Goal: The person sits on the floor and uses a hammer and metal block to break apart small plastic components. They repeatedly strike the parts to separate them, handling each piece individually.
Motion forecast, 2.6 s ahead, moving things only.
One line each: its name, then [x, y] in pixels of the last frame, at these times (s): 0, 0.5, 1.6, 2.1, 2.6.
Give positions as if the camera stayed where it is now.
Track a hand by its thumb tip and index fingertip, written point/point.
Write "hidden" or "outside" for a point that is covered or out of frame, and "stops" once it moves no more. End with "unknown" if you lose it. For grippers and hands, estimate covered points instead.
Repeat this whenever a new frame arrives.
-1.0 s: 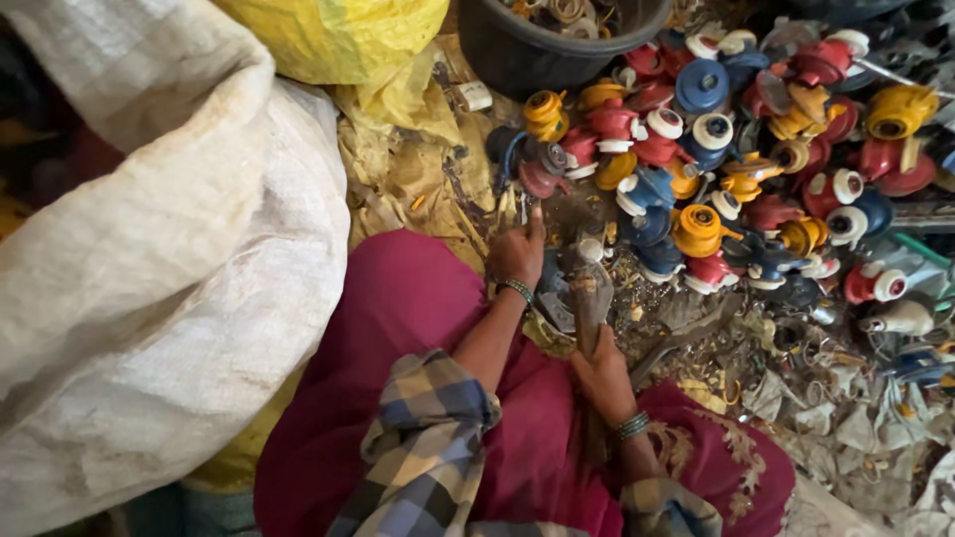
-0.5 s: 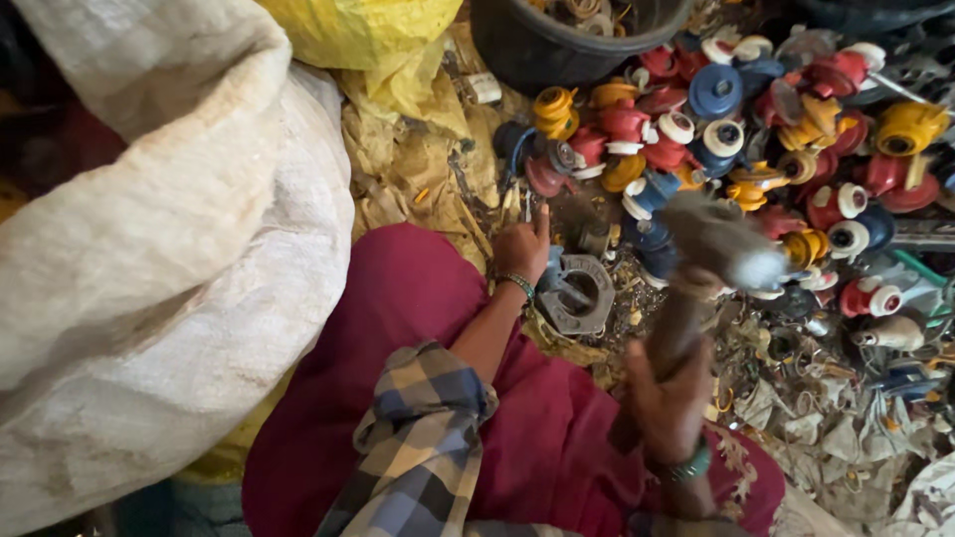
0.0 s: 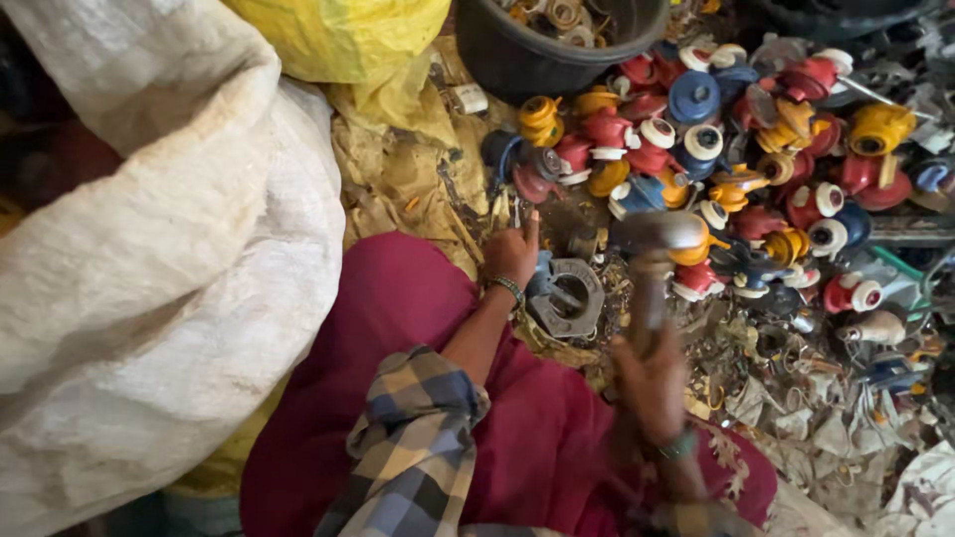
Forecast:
hammer with wooden handle: [648, 298] [609, 313] [815, 346] [714, 318] [730, 354]
right hand: [619, 343]/[645, 333] [592, 341]/[619, 325] [695, 341]/[709, 329] [677, 360]/[691, 355] [678, 393]/[695, 382]

